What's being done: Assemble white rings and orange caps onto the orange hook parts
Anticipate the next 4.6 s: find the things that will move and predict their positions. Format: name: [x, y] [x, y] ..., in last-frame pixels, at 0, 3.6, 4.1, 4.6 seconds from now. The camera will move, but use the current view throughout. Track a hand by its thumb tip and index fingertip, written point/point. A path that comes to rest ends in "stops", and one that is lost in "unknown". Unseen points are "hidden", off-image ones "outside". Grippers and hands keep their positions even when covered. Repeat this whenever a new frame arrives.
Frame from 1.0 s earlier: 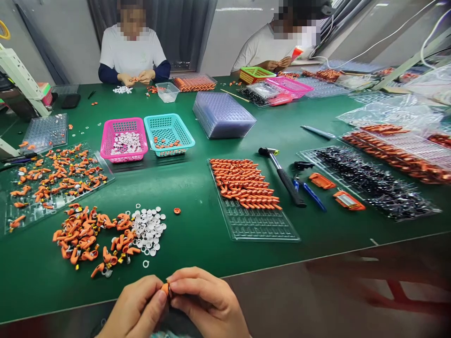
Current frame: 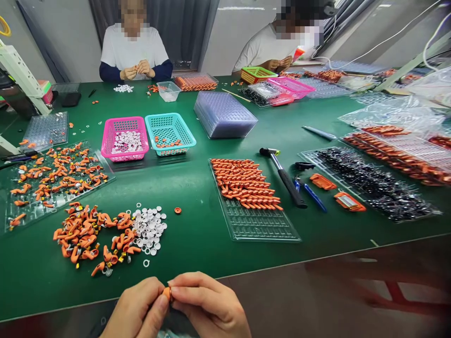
orange hook part: [167, 294] hidden [217, 230] [238, 200]

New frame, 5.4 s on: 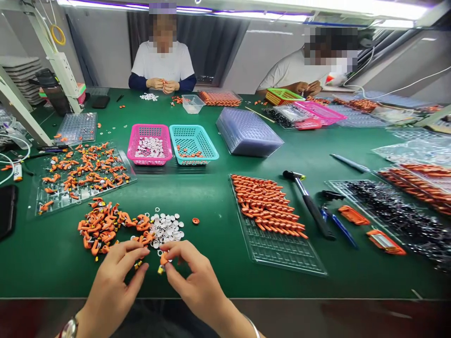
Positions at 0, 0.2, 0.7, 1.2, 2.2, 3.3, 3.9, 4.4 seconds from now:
orange hook part: [163, 261] [165, 264] [165, 276] hidden hidden [206, 285] [199, 291] [199, 290]
thin white ring: hidden hidden hidden [170, 295] [174, 319] hidden hidden hidden
white round ring insert: hidden hidden hidden hidden hidden [181, 278] [180, 285] [183, 291]
left hand: [144, 265]/[151, 253] [166, 280]/[162, 270] [155, 283]/[160, 277] [168, 291]/[169, 294] [157, 301]/[168, 319] [181, 284]/[187, 274] [177, 286]/[184, 289] [178, 296]/[179, 280]
right hand: [168, 263]/[163, 265] [171, 267]/[172, 271] [177, 277]/[166, 276] [181, 292]/[173, 298] [198, 290]/[198, 298] [190, 281]/[195, 288] [184, 287]/[188, 294] [183, 293]/[183, 291]

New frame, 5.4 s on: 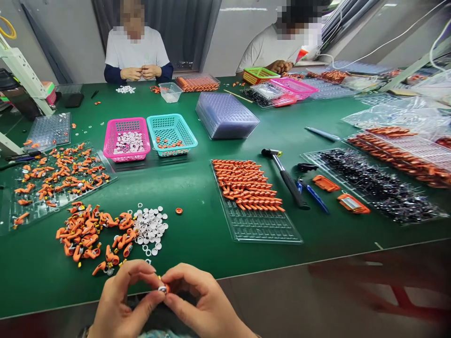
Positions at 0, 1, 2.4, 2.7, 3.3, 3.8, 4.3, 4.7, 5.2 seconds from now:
orange hook part: [168, 287] [170, 288] [218, 262] [205, 270] [195, 277] [202, 280] [205, 291] [202, 278] [196, 277]
round orange cap: [179, 210] [179, 210] [187, 247] hidden hidden hidden hidden [184, 284] [179, 280]
white round ring insert: [162, 288] [160, 285] [199, 258] [185, 267] [179, 272] hidden hidden hidden hidden
left hand: [155, 291]/[151, 276] [161, 286]/[162, 289] [190, 252]/[195, 244] [183, 274]/[185, 268] [175, 275]/[179, 275] [187, 284]/[188, 283] [188, 293]/[192, 300] [194, 292]/[188, 283] [186, 288]/[180, 277]
right hand: [163, 298]/[159, 287] [168, 288]/[166, 284] [202, 258]/[207, 264] [190, 267]/[196, 275] [186, 275]/[189, 284] [187, 286]/[187, 289] [184, 308]/[188, 294] [190, 290]/[184, 287] [188, 286]/[177, 281]

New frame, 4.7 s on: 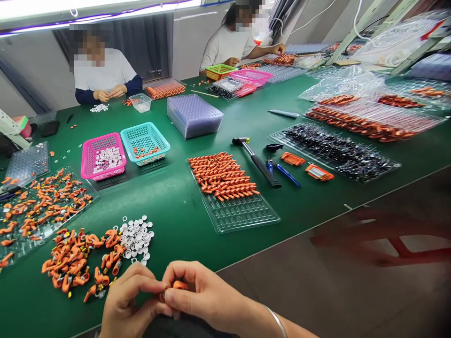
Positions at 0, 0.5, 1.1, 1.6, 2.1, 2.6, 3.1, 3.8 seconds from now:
orange hook part: [179, 285] [174, 285] [167, 298] [166, 297] [171, 300] [169, 302] [169, 300] [165, 310]
left hand: [172, 301]/[168, 294] [166, 299]/[160, 289] [175, 314]/[167, 292] [172, 307]/[164, 293] [157, 301]/[168, 300] [159, 304]/[169, 301] [154, 302]/[164, 303] [161, 309]/[169, 303]
right hand: [163, 301]/[167, 298] [161, 297]/[160, 294] [167, 302]/[160, 301] [172, 301]/[165, 290] [175, 303]/[170, 290] [174, 307]/[173, 296] [171, 304]/[170, 293] [164, 318]/[165, 301]

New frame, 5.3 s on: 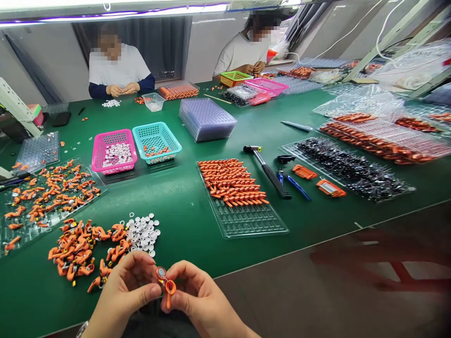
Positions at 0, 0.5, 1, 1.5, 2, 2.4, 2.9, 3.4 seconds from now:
orange hook part: [166, 287] [179, 284] [173, 293] [175, 298] [172, 306] [174, 312] [173, 317] [177, 312]
round orange cap: [161, 273] [167, 288] [168, 287] [170, 290] [169, 294] stops
left hand: [161, 285]/[154, 268] [166, 293]/[167, 294] [167, 290]/[167, 297] [170, 290]/[166, 298] [173, 296]/[169, 297] [170, 300]/[173, 304] [176, 298]/[177, 299] [167, 302]/[176, 297]
right hand: [171, 302]/[170, 283] [170, 299]/[175, 285] [167, 297]/[172, 288] [167, 299]/[170, 291] [169, 298]/[169, 296] [172, 297]/[169, 297] [172, 298]/[170, 302] [178, 293]/[173, 300]

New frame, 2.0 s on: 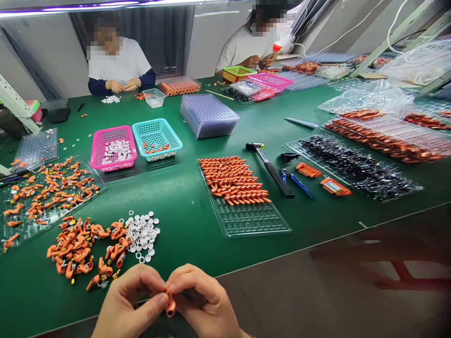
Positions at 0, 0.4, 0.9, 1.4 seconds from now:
orange hook part: [171, 306] [173, 313] [171, 318] [175, 312]
right hand: [168, 298]/[167, 296] [170, 297]/[168, 298] [171, 298]/[168, 302] [177, 293]/[172, 300]

